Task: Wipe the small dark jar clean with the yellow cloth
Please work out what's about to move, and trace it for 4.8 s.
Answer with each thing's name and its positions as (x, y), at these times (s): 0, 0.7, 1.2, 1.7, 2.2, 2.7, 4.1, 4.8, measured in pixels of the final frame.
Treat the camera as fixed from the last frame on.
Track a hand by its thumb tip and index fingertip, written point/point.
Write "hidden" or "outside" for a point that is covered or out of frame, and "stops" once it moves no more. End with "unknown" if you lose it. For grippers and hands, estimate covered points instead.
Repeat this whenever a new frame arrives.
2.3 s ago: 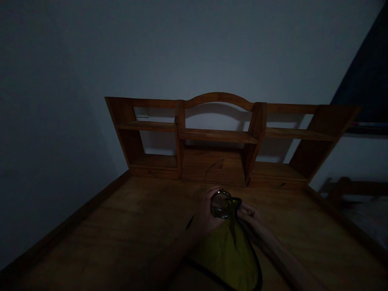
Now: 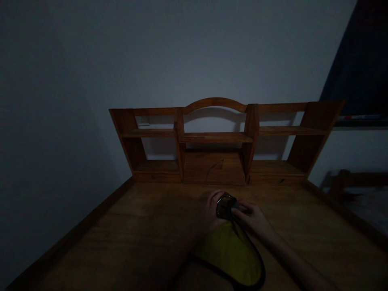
small dark glass jar: (225, 206) (226, 205) (226, 204) (224, 203) (224, 206) (224, 205) (226, 206) (220, 200)
yellow cloth with dark trim: (230, 251) (232, 249) (231, 245) (230, 238) (231, 238) (231, 241) (234, 231) (225, 235)
left hand: (230, 218)/(223, 193) (231, 221)/(223, 190) (232, 220)/(222, 190) (231, 220)/(219, 190) (230, 222)/(221, 192) (230, 223)/(219, 192) (231, 223)/(223, 193) (224, 212)/(215, 187)
right hand: (232, 209)/(232, 209) (238, 205)/(231, 200) (238, 203)/(232, 198) (238, 204)/(234, 201) (236, 205)/(234, 205) (238, 205)/(233, 205) (239, 202)/(233, 199) (229, 198)/(227, 194)

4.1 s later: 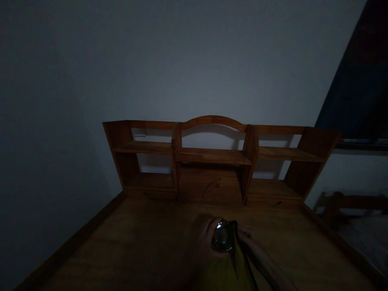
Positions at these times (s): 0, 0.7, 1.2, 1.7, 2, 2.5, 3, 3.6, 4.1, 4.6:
small dark glass jar: (222, 236) (216, 229) (220, 238) (215, 232) (221, 240) (223, 242) (219, 235) (223, 240) stops
yellow cloth with dark trim: (230, 268) (221, 276) (218, 280) (219, 281) (220, 285) (225, 283) (221, 282) (226, 279) (221, 276) (214, 275)
left hand: (227, 257)/(220, 220) (220, 243)/(212, 214) (220, 252)/(220, 221) (218, 244)/(213, 218) (219, 252)/(223, 226) (225, 256)/(226, 225) (218, 243)/(218, 220) (226, 256)/(224, 222) (220, 251)/(224, 223) (215, 249)/(225, 226)
right hand: (237, 233)/(230, 227) (226, 229)/(224, 222) (223, 228)/(223, 230) (222, 228)/(220, 226) (223, 232)/(220, 226) (230, 237)/(224, 226) (221, 233)/(218, 222) (234, 239)/(224, 222) (227, 233)/(223, 222) (222, 235)/(218, 230)

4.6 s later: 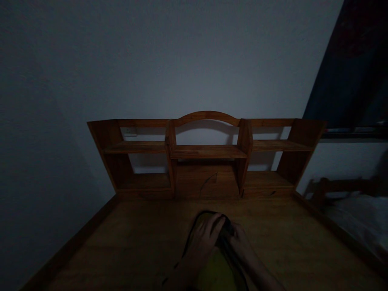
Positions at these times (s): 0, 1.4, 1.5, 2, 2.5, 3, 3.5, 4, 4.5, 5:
small dark glass jar: (223, 232) (218, 226) (217, 225) (214, 221) (217, 224) (219, 224) (219, 222) (219, 223) (217, 224) (218, 228)
yellow cloth with dark trim: (216, 267) (216, 271) (220, 272) (223, 262) (223, 262) (228, 258) (228, 259) (228, 262) (226, 256) (227, 259)
left hand: (216, 242)/(224, 219) (217, 237)/(215, 212) (218, 237)/(214, 211) (221, 231)/(210, 207) (222, 234)/(212, 207) (222, 234)/(216, 208) (222, 235)/(213, 207) (223, 235)/(213, 208) (218, 236)/(214, 208) (220, 239)/(218, 212)
right hand: (222, 228)/(217, 224) (221, 227)/(218, 220) (221, 226)/(217, 220) (228, 216)/(216, 217) (229, 215)/(218, 216) (233, 215)/(229, 213) (234, 214)/(231, 213) (229, 216)/(220, 219) (228, 221)/(222, 213) (226, 225)/(222, 216)

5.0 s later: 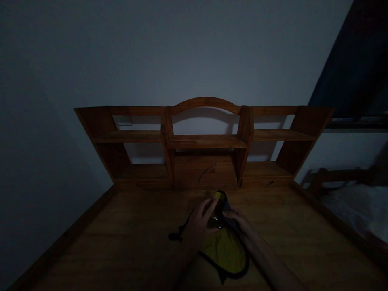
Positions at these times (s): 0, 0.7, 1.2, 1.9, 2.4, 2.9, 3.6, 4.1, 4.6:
right hand: (223, 213)/(220, 205) (228, 204)/(219, 203) (227, 203)/(219, 203) (228, 203)/(219, 204) (225, 207)/(220, 205) (222, 211)/(219, 207) (226, 212)/(222, 208) (222, 214)/(219, 207) (222, 212)/(218, 211)

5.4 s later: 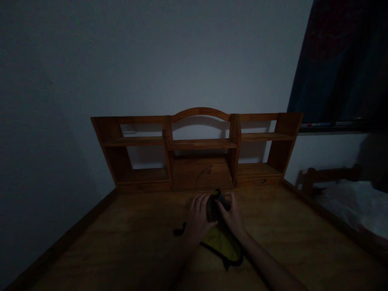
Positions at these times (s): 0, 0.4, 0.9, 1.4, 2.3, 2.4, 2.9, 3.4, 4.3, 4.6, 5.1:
small dark glass jar: (213, 209) (213, 209) (213, 211) (214, 212) (215, 213) (214, 213) (212, 212) (214, 214) (215, 215) (216, 216) (211, 209)
yellow cloth with dark trim: (220, 238) (219, 242) (219, 242) (220, 242) (219, 241) (219, 243) (214, 244) (213, 242) (214, 231) (217, 237) (211, 237)
left hand: (214, 218)/(210, 196) (212, 220)/(211, 197) (213, 221)/(213, 197) (216, 223)/(214, 198) (216, 224)/(216, 199) (217, 224)/(215, 199) (216, 222)/(213, 197) (216, 225)/(215, 199) (216, 226)/(214, 201) (219, 228)/(215, 200) (211, 217)/(207, 195)
right hand: (219, 201)/(221, 194) (218, 204)/(217, 199) (215, 206)/(212, 197) (216, 206)/(212, 199) (219, 207)/(214, 198) (219, 207)/(214, 199) (217, 206)/(214, 200) (218, 207)/(214, 200) (220, 210)/(214, 201) (221, 208)/(217, 208) (215, 205)/(212, 199)

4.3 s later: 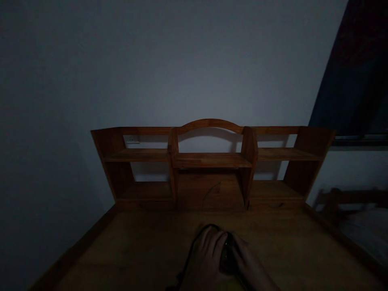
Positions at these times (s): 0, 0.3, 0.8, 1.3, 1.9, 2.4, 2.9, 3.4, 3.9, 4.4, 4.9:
small dark glass jar: (227, 255) (228, 257) (222, 246) (227, 249) (227, 251) (225, 251) (227, 254) (221, 245) (218, 241) (214, 237) (216, 242)
yellow cloth with dark trim: (226, 279) (230, 287) outside outside outside outside outside outside outside outside outside
left hand: (228, 269)/(226, 236) (232, 274)/(227, 236) (222, 257)/(218, 228) (226, 265)/(223, 230) (232, 265)/(225, 232) (223, 263)/(228, 237) (229, 271)/(229, 234) (223, 255)/(217, 228) (221, 249)/(214, 224) (215, 241)/(212, 222) (217, 245)/(215, 225)
right hand: (232, 248)/(225, 233) (234, 245)/(228, 242) (228, 244)/(223, 232) (230, 242)/(226, 234) (230, 239)/(227, 236) (227, 247)/(224, 241) (231, 242)/(229, 239) unknown

